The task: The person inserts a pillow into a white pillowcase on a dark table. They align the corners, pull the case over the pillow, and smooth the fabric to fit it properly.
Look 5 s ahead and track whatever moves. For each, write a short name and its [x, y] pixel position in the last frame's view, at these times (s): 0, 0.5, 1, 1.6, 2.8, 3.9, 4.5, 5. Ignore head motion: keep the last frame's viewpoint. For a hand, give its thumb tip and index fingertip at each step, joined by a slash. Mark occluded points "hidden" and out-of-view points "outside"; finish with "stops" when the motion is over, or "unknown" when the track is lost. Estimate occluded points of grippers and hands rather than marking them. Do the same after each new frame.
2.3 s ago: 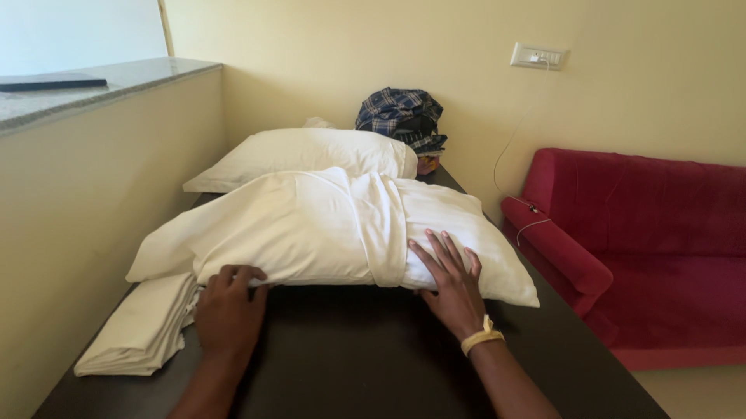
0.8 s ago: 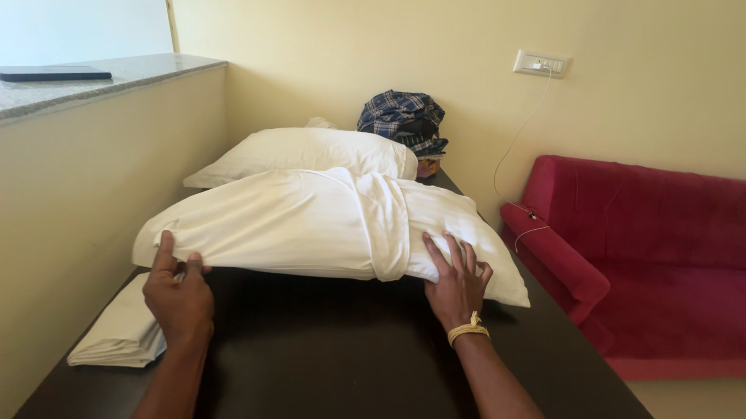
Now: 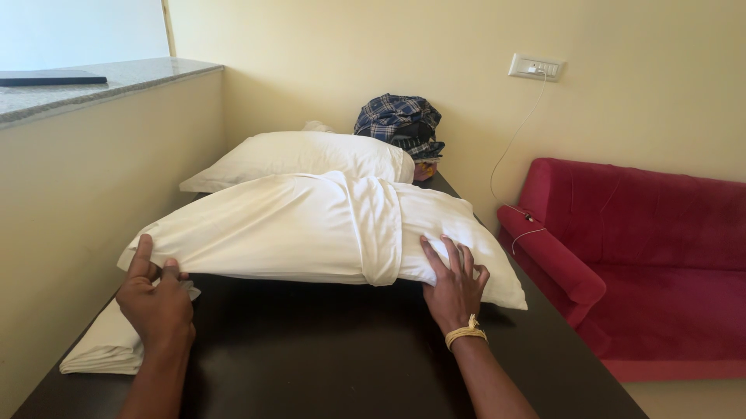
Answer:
white pillowcase: [286, 228] [283, 229] [281, 230] [278, 231] [271, 235] stops
left hand: [175, 260]/[146, 237] [164, 263]/[137, 242] [156, 267]/[129, 246] [144, 272]/[116, 252] [119, 276]/[94, 253] [112, 278]/[83, 254] stops
right hand: [426, 281]/[423, 239] [431, 281]/[423, 239] [433, 284]/[424, 239] [439, 285]/[425, 239] stops

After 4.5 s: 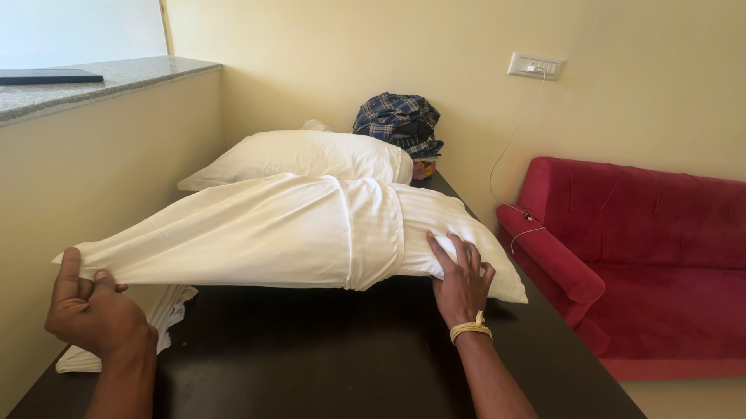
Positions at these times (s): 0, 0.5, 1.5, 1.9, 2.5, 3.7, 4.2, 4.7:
white striped pillow: [446, 225] [448, 222] [453, 238] [454, 254] [458, 304] [363, 347] [364, 345] [369, 351]
white pillowcase: [266, 233] [267, 233] [292, 243] [288, 255] [309, 250] [335, 251] stops
left hand: [106, 276]/[75, 248] [108, 273]/[79, 246] [274, 215]/[226, 189] [304, 228]/[267, 204] [320, 218]/[295, 209] [350, 224]/[331, 221] [421, 267]/[390, 225] [426, 266]/[391, 224]
right hand: [442, 279]/[430, 235] [442, 278]/[431, 234] [414, 288]/[409, 281] [403, 310]/[402, 303] [320, 354]/[322, 350] [411, 242]/[408, 255] [426, 240]/[425, 244] [399, 234]/[402, 226]

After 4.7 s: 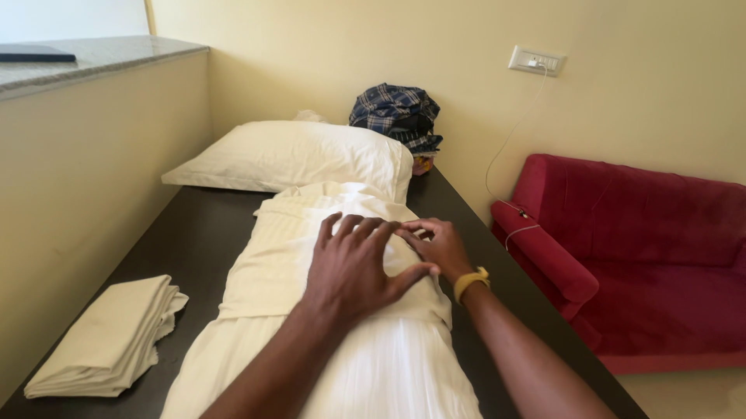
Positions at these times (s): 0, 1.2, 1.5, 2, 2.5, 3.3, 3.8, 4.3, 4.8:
white striped pillow: [373, 370] [380, 350] [383, 344] [380, 346] [378, 347] [385, 349] [385, 353] [351, 347] [344, 342]
white pillowcase: [332, 250] [337, 235] [343, 241] [342, 237] [341, 240] [344, 244] [338, 242] stops
left hand: [437, 275]/[397, 227] [402, 224]/[368, 205] [398, 232]/[358, 215] [399, 241]/[355, 220] [409, 249]/[360, 213] [425, 275]/[374, 226] [398, 240]/[352, 236] [241, 208]/[240, 237] [232, 218]/[227, 238]
right hand: [401, 235]/[403, 226] [394, 183]/[403, 187] [425, 204]/[434, 208] [438, 240]/[430, 252] [434, 240]/[432, 250] [433, 219]/[435, 229] [430, 229]/[421, 246] [411, 248]/[423, 251] [405, 238]/[437, 232]

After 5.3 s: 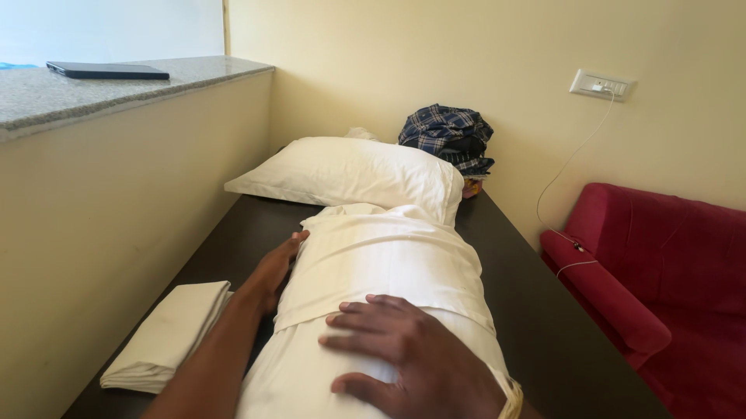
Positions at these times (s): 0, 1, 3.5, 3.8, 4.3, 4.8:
white striped pillow: [326, 367] [366, 337] [411, 338] [427, 330] [389, 360] [382, 355]
left hand: [295, 234]/[308, 233] [302, 204]/[279, 219] [351, 189]/[322, 191] [366, 212]/[330, 218] [380, 234]/[328, 225] [375, 229]/[326, 229]
right hand: [336, 391]/[328, 341] [339, 396]/[309, 387] [359, 391]/[337, 381] [346, 376]/[337, 368] [479, 238]/[478, 232] [453, 233]/[452, 235]

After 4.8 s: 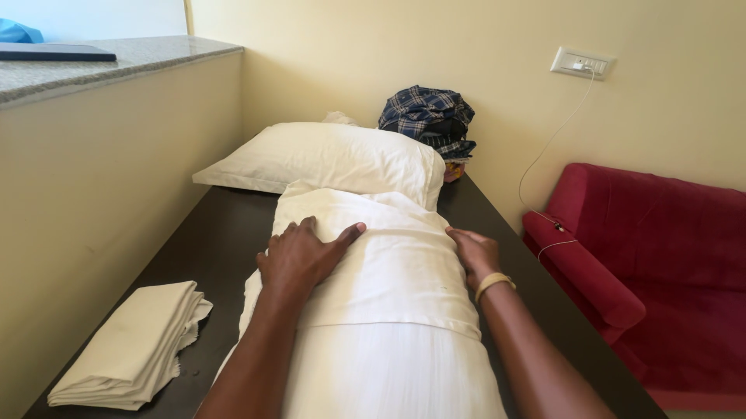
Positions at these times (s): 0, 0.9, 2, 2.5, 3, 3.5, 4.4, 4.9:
white striped pillow: [379, 372] [375, 365] [387, 374] [386, 380] [388, 373] [388, 360] [317, 346] [336, 326]
white pillowcase: [371, 256] [376, 255] [379, 250] [375, 253] [373, 247] [374, 236] [352, 248] [364, 246]
left hand: [366, 232]/[311, 232] [368, 235]/[311, 224] [366, 238]/[307, 224] [365, 235]/[302, 217] [369, 233]/[305, 214] [352, 221]/[302, 222] [284, 198]/[288, 200] [316, 189]/[319, 191]
right hand: [449, 230]/[448, 232] [460, 201]/[463, 203] [457, 225]/[459, 224] [458, 217]/[461, 218] [456, 208]/[457, 207] [452, 197]/[454, 198] [359, 402]/[329, 357] [370, 358]/[343, 338]

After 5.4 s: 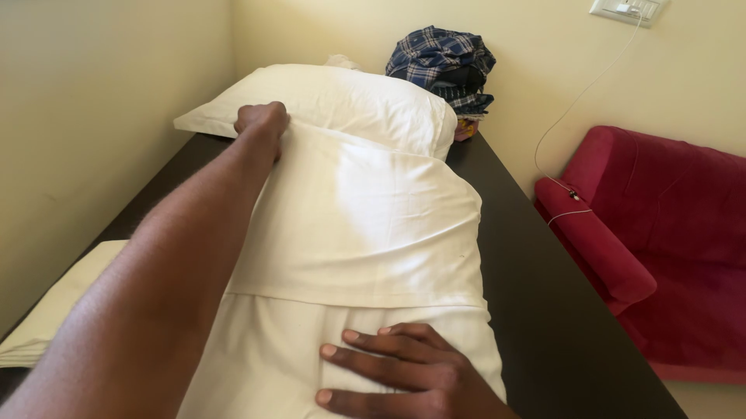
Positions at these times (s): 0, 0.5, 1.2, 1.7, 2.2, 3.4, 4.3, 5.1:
white striped pillow: [321, 349] [328, 369] [337, 413] outside outside [385, 418] [392, 409] [395, 406]
white pillowcase: [361, 223] [353, 237] [347, 250] [356, 254] [372, 265] [373, 265] [380, 248] [379, 255]
left hand: [288, 156]/[286, 158] [265, 119]/[258, 125] [254, 141]/[239, 150] [258, 133]/[249, 133] [308, 152]/[254, 147] [258, 183]/[265, 160] [281, 196]/[274, 169] [252, 212]/[260, 209]
right hand: [359, 415]/[330, 397] outside outside outside outside [491, 174]/[490, 176] [484, 135]/[482, 141] [503, 178]/[500, 183]

